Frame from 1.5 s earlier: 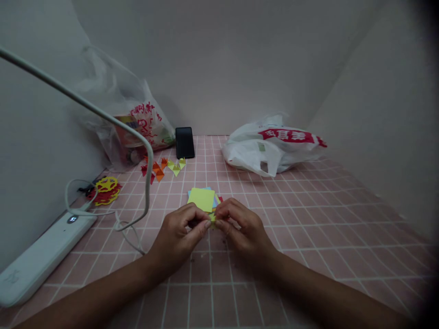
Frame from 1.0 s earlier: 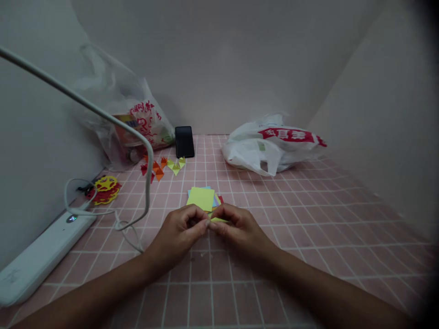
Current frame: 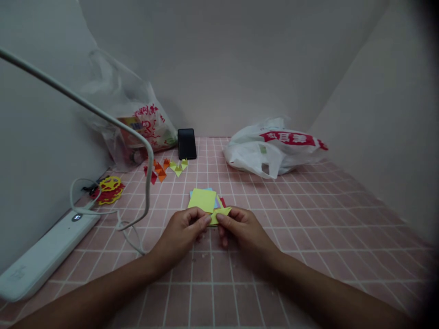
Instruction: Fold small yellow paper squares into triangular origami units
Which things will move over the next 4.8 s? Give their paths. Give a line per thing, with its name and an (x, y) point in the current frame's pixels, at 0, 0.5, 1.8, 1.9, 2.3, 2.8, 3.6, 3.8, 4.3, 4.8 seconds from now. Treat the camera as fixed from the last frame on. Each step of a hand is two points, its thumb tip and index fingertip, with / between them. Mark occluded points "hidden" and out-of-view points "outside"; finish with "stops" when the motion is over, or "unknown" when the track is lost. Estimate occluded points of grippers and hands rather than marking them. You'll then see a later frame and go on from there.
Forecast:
left hand: (212, 216)/(207, 229) (214, 221)/(206, 230) (216, 220)/(205, 230) (217, 221)/(206, 231) (213, 215)/(205, 225) (216, 217)/(210, 227) (210, 212)/(207, 222) (210, 213)/(207, 223) (212, 214)/(209, 222) (212, 217)/(207, 216)
right hand: (215, 214)/(219, 226) (220, 210)/(222, 224) (214, 215)/(219, 227) (216, 213)/(221, 228) (225, 201)/(222, 218) (218, 211)/(220, 220) (217, 212)/(218, 223) (216, 213)/(217, 221) stops

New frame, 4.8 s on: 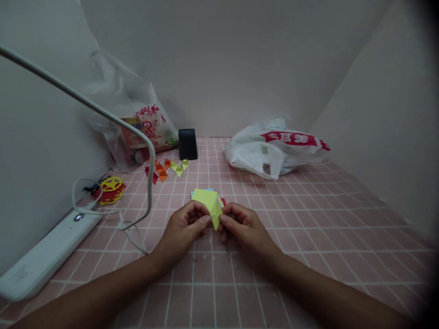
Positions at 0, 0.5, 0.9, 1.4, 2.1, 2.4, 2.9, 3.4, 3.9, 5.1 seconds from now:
left hand: (213, 218)/(208, 216) (212, 218)/(210, 222) (212, 216)/(209, 219) (213, 219)/(209, 221) (214, 219)/(211, 222) (213, 216)/(210, 220) (216, 220)/(213, 226) (212, 219)/(214, 228) (212, 219)/(212, 224) (215, 219)/(213, 223)
right hand: (217, 216)/(222, 221) (216, 217)/(217, 224) (216, 217)/(215, 223) (214, 223)/(214, 225) (218, 220)/(215, 225) (219, 217)/(215, 225) (217, 225)/(214, 231) (217, 226)/(213, 232) (218, 224)/(215, 231) (217, 223)/(215, 228)

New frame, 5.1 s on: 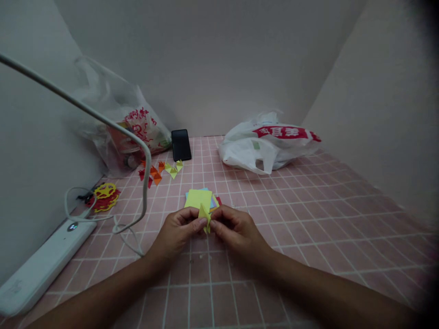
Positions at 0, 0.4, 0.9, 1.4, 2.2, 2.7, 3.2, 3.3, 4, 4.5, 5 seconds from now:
left hand: (209, 219)/(208, 223) (210, 220)/(206, 226) (210, 221)/(206, 225) (211, 224)/(204, 227) (208, 215)/(201, 225) (205, 214)/(198, 224) (204, 213)/(195, 224) (204, 213)/(195, 225) (205, 215)/(197, 227) (207, 214)/(197, 227) (208, 217)/(201, 228)
right hand: (211, 223)/(209, 228) (209, 221)/(215, 229) (209, 221)/(215, 227) (208, 222)/(214, 229) (205, 227)/(211, 232) (202, 232)/(207, 237) (202, 228)/(205, 239) (202, 230)/(206, 239) (203, 233)/(205, 240) (206, 229)/(207, 241) (207, 227)/(206, 239)

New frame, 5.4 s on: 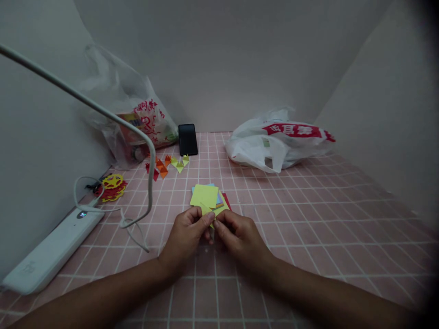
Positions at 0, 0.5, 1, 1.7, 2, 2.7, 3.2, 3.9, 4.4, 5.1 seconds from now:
folded yellow origami paper: (211, 218) (211, 217) (212, 218) (213, 217) (214, 216) (211, 217) (212, 218) (211, 216) (216, 216) (217, 211)
left hand: (216, 214)/(209, 225) (216, 209)/(210, 221) (217, 212)/(210, 224) (215, 211)/(208, 225) (215, 211)/(207, 222) (210, 205)/(205, 216) (214, 211)/(206, 225) (208, 201)/(207, 216) (220, 216)/(212, 220) (223, 221)/(217, 229)
right hand: (213, 222)/(213, 233) (215, 216)/(216, 234) (212, 220)/(216, 235) (211, 222)/(215, 234) (212, 222)/(215, 232) (214, 223)/(217, 237) (214, 223)/(218, 236) (212, 222)/(217, 233) (217, 213)/(222, 221) (220, 213)/(224, 216)

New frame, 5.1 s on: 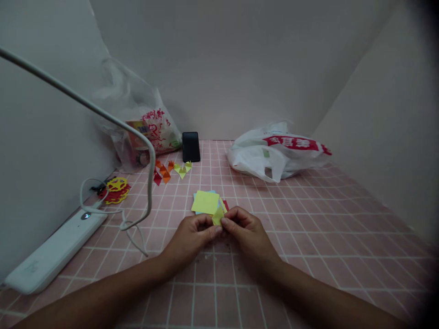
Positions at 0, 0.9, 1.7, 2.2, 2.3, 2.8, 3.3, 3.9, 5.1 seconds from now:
left hand: (224, 228)/(217, 236) (225, 235)/(215, 247) (224, 230)/(215, 241) (224, 231)/(215, 240) (225, 231)/(217, 240) (226, 230)/(218, 242) (223, 228)/(214, 238) (216, 220)/(212, 215) (218, 222)/(214, 221)

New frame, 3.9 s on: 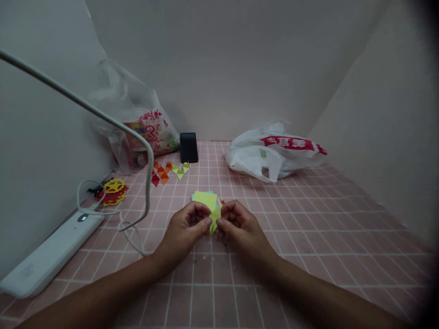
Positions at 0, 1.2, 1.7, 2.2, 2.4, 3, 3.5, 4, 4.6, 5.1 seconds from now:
folded yellow origami paper: (215, 218) (215, 223) (215, 227) (215, 223) (215, 222) (213, 217) (216, 215) (218, 215) (220, 217) (221, 221)
left hand: (214, 220)/(209, 215) (215, 222)/(211, 221) (214, 225)/(211, 223) (214, 223)/(208, 221) (214, 224)/(210, 219) (214, 218)/(210, 224) (218, 223)/(214, 228) (221, 224)/(216, 237) (220, 225)/(218, 237) (220, 230)/(212, 239)
right hand: (215, 220)/(222, 216) (215, 223)/(220, 222) (217, 225)/(219, 223) (218, 223)/(220, 222) (218, 224)/(220, 223) (220, 218)/(220, 217) (218, 217)/(221, 224) (218, 215)/(224, 222) (218, 215)/(224, 224) (218, 215)/(221, 227)

